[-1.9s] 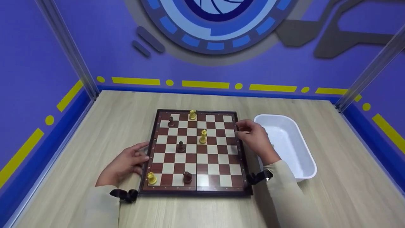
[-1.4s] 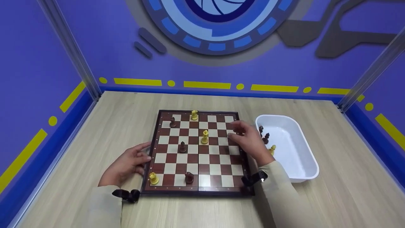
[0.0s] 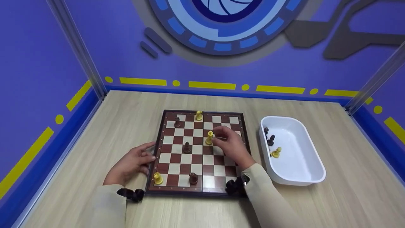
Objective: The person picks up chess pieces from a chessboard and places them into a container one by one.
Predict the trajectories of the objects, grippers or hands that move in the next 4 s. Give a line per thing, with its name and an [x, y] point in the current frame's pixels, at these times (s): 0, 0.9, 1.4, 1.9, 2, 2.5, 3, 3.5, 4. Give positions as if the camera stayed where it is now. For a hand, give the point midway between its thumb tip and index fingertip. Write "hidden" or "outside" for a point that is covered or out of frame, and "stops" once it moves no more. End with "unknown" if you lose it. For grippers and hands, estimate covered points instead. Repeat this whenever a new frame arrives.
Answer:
tall yellow chess king: [209, 137] [210, 137] [211, 136] [214, 136] [214, 136] [228, 133] [238, 132] [247, 132] [257, 132]
right hand: [214, 137] [212, 136] [215, 133] [216, 134] [217, 134] [230, 131] [240, 130] [249, 130] [258, 130]

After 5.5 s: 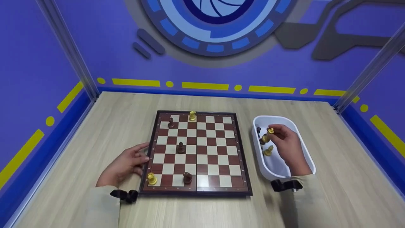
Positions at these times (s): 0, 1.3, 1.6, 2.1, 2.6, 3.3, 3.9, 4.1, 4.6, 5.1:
tall yellow chess king: [268, 136] [266, 148] stops
right hand: [270, 133] [260, 136] [255, 137] [245, 138] [233, 141] [216, 151] [204, 160] [200, 163] [190, 171] [186, 173]

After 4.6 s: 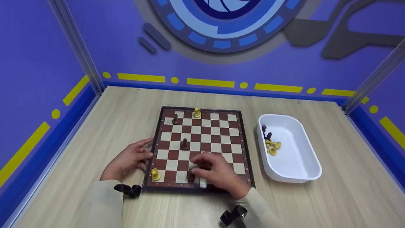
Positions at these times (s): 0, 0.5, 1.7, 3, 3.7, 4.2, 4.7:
dark brown chess knight: [191, 175] [191, 175] [212, 153] [251, 133] [266, 132] [269, 134] [271, 137]
right hand: [194, 168] [190, 170] [213, 150] [254, 130] [270, 130] [274, 132] [274, 135]

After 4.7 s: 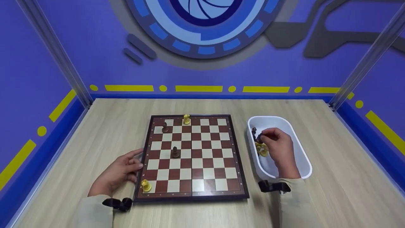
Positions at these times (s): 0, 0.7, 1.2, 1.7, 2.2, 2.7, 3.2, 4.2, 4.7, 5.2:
dark brown chess bishop: [175, 153] [175, 153] [175, 153] [175, 153] [175, 153] [175, 153] [175, 153] [176, 153] [178, 153] [185, 148]
right hand: [263, 137] [265, 137] [261, 136] [249, 137] [231, 141] [207, 141] [191, 146] [176, 151] [180, 150] [187, 144]

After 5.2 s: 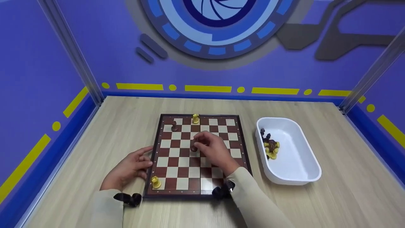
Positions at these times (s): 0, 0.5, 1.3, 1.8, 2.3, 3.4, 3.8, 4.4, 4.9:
dark brown chess bishop: [194, 147] [207, 142] [229, 130] [245, 124] [261, 120] [272, 127] [272, 135] stops
right hand: [197, 143] [208, 139] [231, 128] [247, 121] [263, 117] [275, 125] [275, 125] [269, 122] [257, 114]

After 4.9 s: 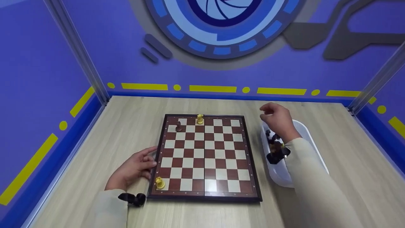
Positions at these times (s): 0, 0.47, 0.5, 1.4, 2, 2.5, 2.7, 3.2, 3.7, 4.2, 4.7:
yellow chess knight: [200, 119] [200, 119] [200, 119] [200, 119] [200, 119] [200, 119] [200, 119] [204, 119] [221, 123] [242, 126] [255, 126]
right hand: [263, 115] [248, 112] [247, 112] [218, 113] [204, 117] [201, 119] [202, 118] [207, 117] [224, 121] [244, 123] [257, 124]

